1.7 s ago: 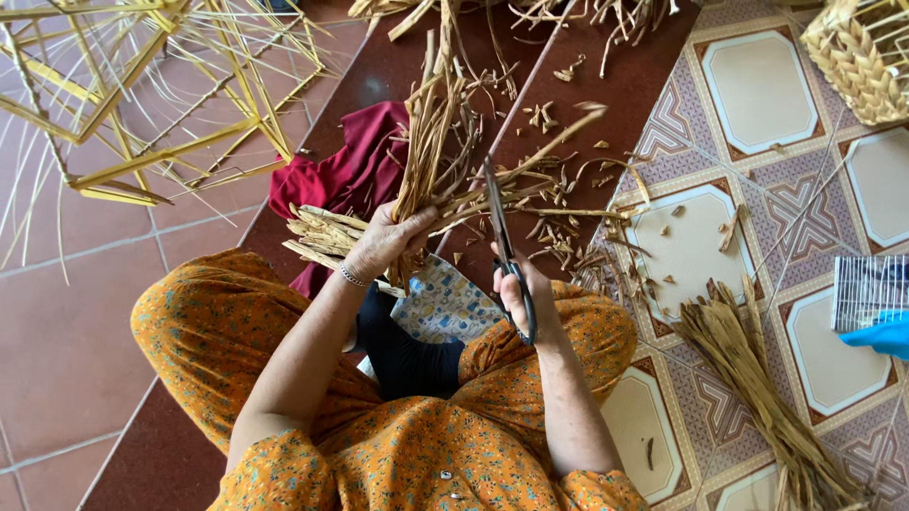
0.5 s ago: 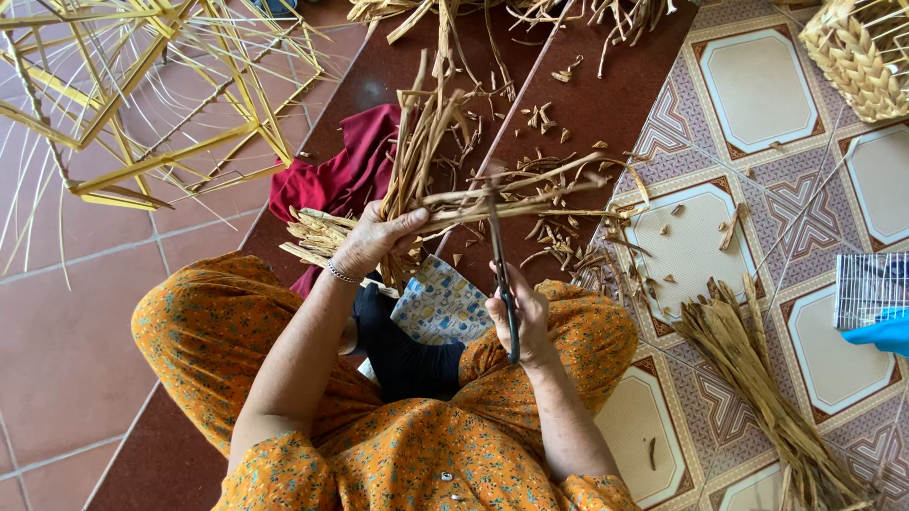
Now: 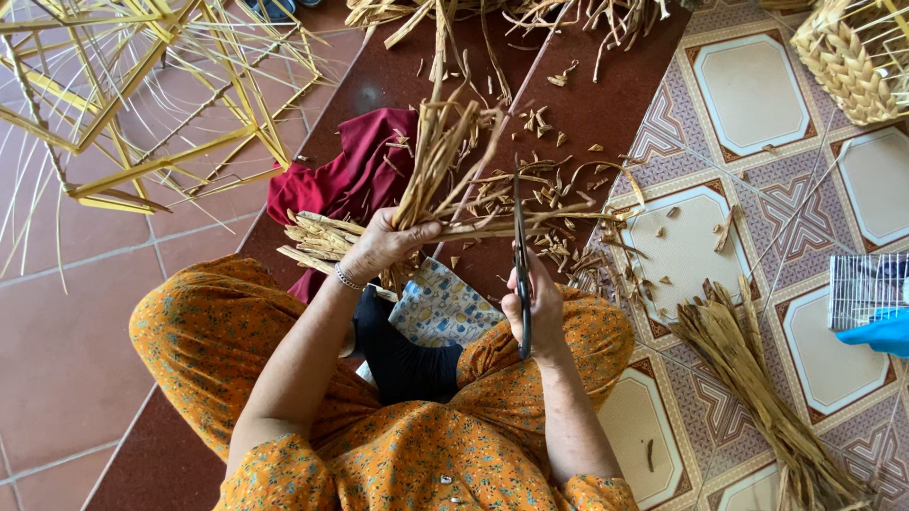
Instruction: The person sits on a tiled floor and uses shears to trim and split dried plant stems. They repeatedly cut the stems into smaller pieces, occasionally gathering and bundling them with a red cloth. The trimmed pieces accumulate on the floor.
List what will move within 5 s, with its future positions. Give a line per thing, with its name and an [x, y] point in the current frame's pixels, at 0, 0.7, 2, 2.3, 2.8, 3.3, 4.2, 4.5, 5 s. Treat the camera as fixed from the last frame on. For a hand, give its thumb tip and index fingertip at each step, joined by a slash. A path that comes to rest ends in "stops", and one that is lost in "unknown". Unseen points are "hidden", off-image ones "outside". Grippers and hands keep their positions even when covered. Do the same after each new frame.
black-handled shears: [521, 267] [528, 252] [532, 248] [516, 248] [554, 231] [536, 233] [581, 231] [569, 232] [552, 246]
small bunch of dried stems: [423, 192] [439, 201] [420, 189] [420, 195] [423, 212] [419, 219] [432, 202] [409, 215] [390, 192]
left hand: [435, 228]/[437, 230] [442, 243]/[446, 239] [402, 204]/[410, 218] [398, 213]/[407, 229] [399, 232]/[399, 246] [379, 232]/[376, 244] [408, 228]/[417, 224] [390, 235]/[397, 243] [363, 193]/[365, 226]
right hand: [512, 297]/[518, 249] [545, 278]/[516, 246] [561, 278]/[507, 242] [567, 266]/[489, 246] [561, 258]/[540, 228] [537, 247]/[525, 254] [586, 267]/[565, 247] [581, 260]/[552, 225] [555, 269]/[539, 257]

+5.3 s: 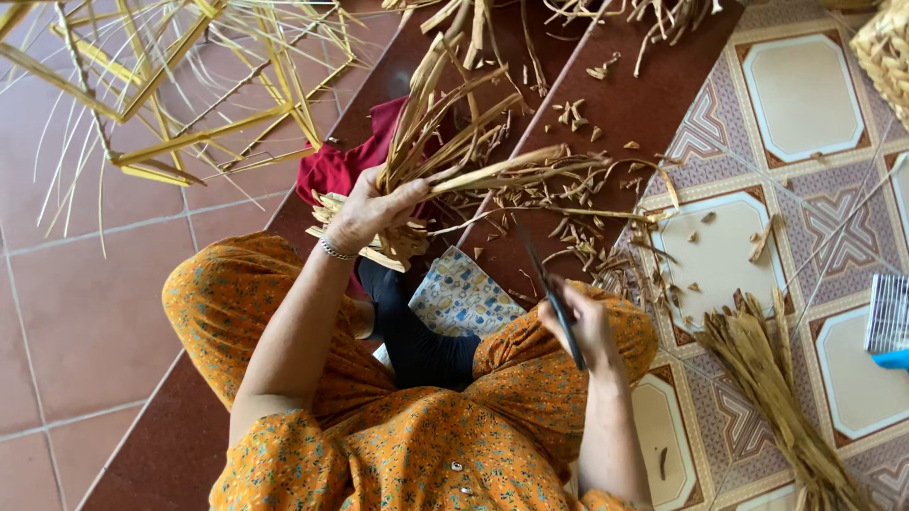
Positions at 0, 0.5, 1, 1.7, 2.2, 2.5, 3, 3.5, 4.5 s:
black-handled shears: [551, 295] [546, 270] [529, 274] [534, 258] [539, 257] [597, 236] [511, 257] [472, 261] [510, 256]
small bunch of dried stems: [419, 159] [435, 163] [443, 169] [457, 180] [455, 183] [414, 150] [383, 142] [389, 147] [434, 114]
left hand: [420, 185]/[419, 190] [449, 207]/[454, 179] [440, 193]/[453, 204] [445, 214]/[454, 219] [441, 209]/[446, 222] [403, 163]/[419, 184] [405, 162]/[402, 157] [401, 170]/[397, 175] [469, 128]/[465, 137]
right hand: [543, 305]/[549, 276] [525, 304]/[551, 251] [518, 301]/[529, 257] [553, 299]/[529, 244] [541, 283]/[529, 251] [593, 247]/[572, 237] [519, 274]/[496, 262] [502, 275]/[448, 258] [485, 270]/[516, 244]

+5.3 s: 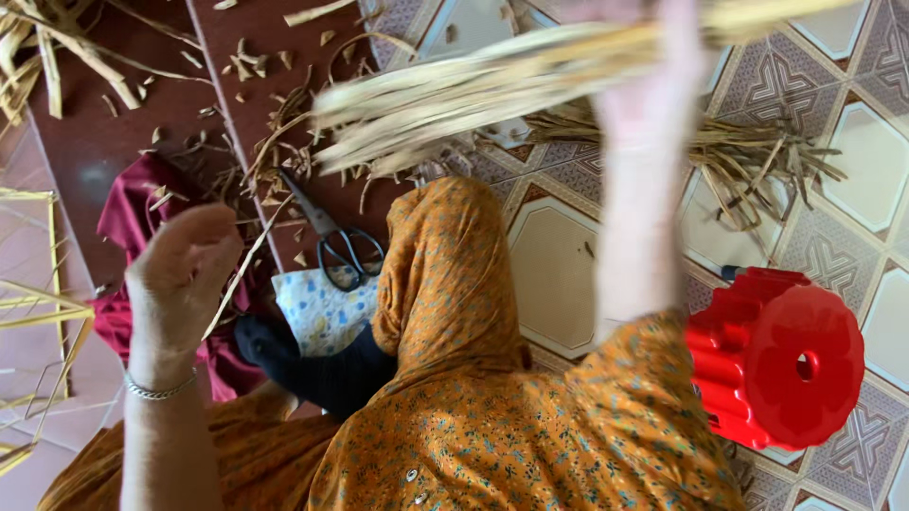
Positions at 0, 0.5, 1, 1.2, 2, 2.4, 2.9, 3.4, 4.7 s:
small bunch of dried stems: [554, 74] [702, 141] [650, 124] hidden hidden hidden hidden hidden hidden
single dried stem: hidden hidden hidden outside [279, 179] [250, 273] [269, 266] [295, 275] [218, 259]
single dried stem: [350, 116] [350, 116] [350, 116] [350, 116] [350, 116] [368, 97] [278, 166] [235, 200] [198, 201]
long thin pale stem: [244, 267] [244, 267] [244, 267] [244, 267] [244, 267] [244, 267] [244, 267] [244, 267] [289, 158]
left hand: [236, 241]/[225, 213] [292, 227]/[296, 214] [271, 260]/[273, 250] [286, 244]/[285, 233] [264, 241]/[287, 219] [240, 286]/[248, 266] [303, 281]/[303, 282] [262, 279]/[269, 276] [260, 276]/[204, 239]
right hand: outside/[632, 4] [805, 111]/[777, 125] [726, 84]/[734, 103] [560, 18]/outside [380, 309]/[370, 318] [348, 147]/[338, 131] [287, 175]/[292, 177] [233, 226]/[229, 233] [177, 220]/[178, 240]

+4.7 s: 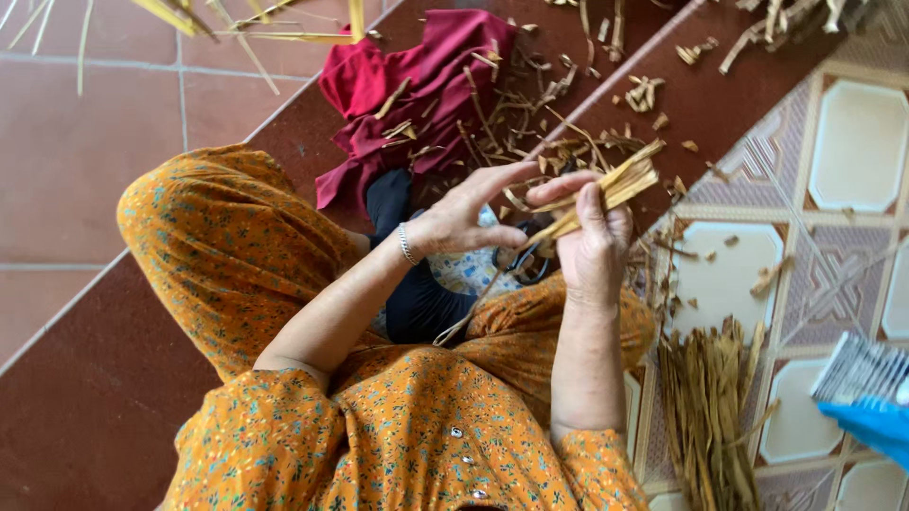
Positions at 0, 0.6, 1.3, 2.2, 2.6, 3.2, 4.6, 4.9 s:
black-handled shears: [528, 253] [528, 253] [528, 253] [528, 253] [544, 237] [730, 353] [733, 384] [733, 384]
red cloth: [409, 97] [409, 97] [409, 97] [415, 128] [448, 120] [471, 85] [674, 141] [591, 164]
single dried stem: [561, 227] [861, 391] hidden hidden hidden hidden hidden hidden
single dried stem: [604, 192] outside hidden hidden hidden hidden hidden hidden
long thin pale stem: [596, 199] [868, 399] hidden hidden hidden hidden hidden hidden
left hand: [516, 239]/[523, 178] [485, 224]/[500, 181] [448, 195]/[448, 181] [401, 159]/[355, 136] [442, 105]/[444, 92] outside [731, 82]/[752, 58] [655, 153]/[650, 136]
right hand: [589, 187]/[561, 188] outside [763, 406]/[799, 415] [555, 290]/[571, 277] [515, 275]/[533, 261] [689, 380]/[711, 373] [577, 267]/[675, 232] [609, 202]/[613, 165]

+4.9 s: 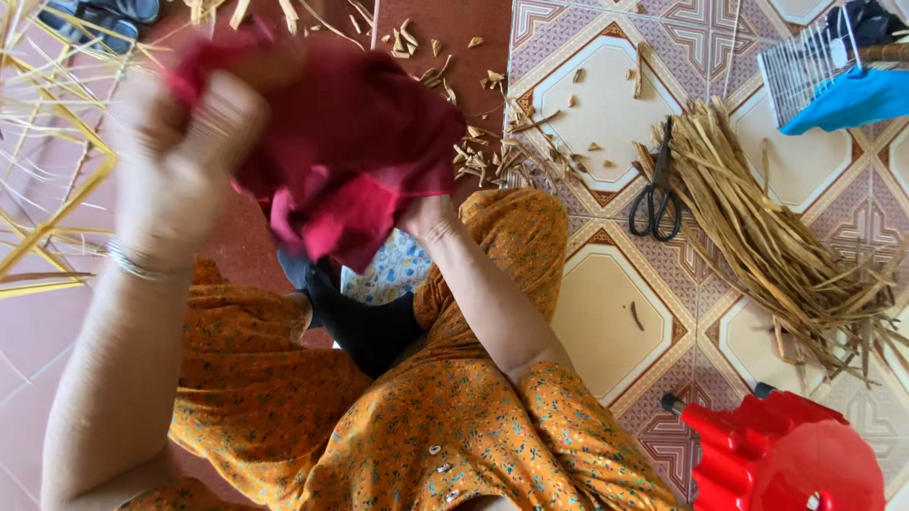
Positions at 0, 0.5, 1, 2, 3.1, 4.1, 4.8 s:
red cloth: [327, 142] [643, 145] [621, 305] [667, 116] [693, 49] [367, 201] [402, 156]
pile of stem clippings: [483, 135] [483, 135] [483, 135] [306, 127] [291, 125] [284, 153] [267, 141]
left hand: [267, 115]/[265, 103] [170, 188]/[178, 173] [139, 272]/[146, 267] [408, 228]/[391, 188] [386, 191]/[353, 162] [352, 220]/[352, 224] [378, 226]/[373, 219]
right hand: [377, 155]/[386, 118] [601, 157]/[619, 108] [562, 318]/[618, 299] [630, 145]/[686, 119] [665, 65]/[711, 39] [384, 166]/[372, 136] [385, 203]/[384, 158]

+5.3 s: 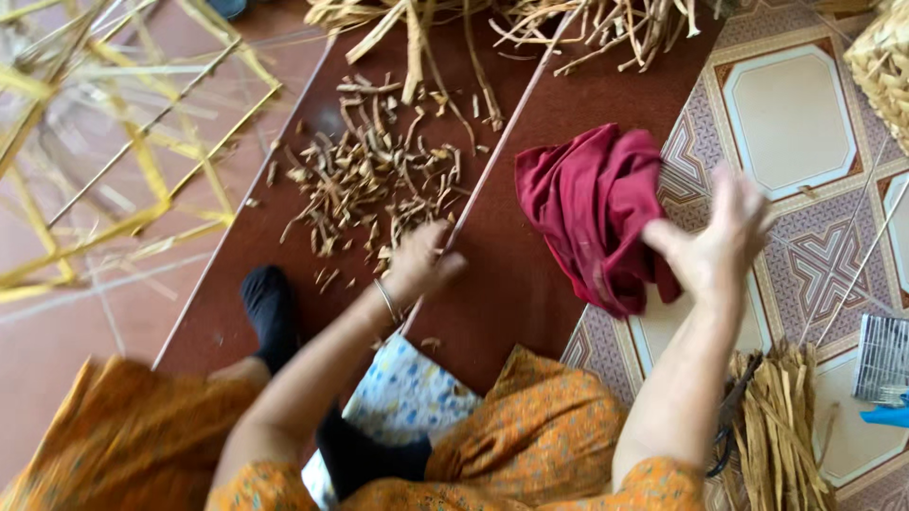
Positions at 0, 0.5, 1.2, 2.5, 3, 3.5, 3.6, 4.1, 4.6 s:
large tied bundle of dried stems: [497, 20] outside [624, 134] [568, 234] [578, 264] [573, 247] [563, 245] [557, 233] [564, 226]
left hand: [460, 262]/[443, 224] [485, 276]/[462, 225] [469, 277]/[461, 244] [563, 271]/[586, 247] [620, 288]/[631, 238] [617, 240]/[628, 214] [616, 241]/[646, 214] [584, 250]/[613, 225] [600, 221]/[596, 151]
right hand: [645, 225]/[710, 166] outside [785, 172]/[788, 151] [657, 266]/[681, 255] [687, 315]/[738, 306] [663, 264]/[679, 232] [623, 264]/[642, 242] [645, 244]/[653, 243] [652, 338]/[630, 343]

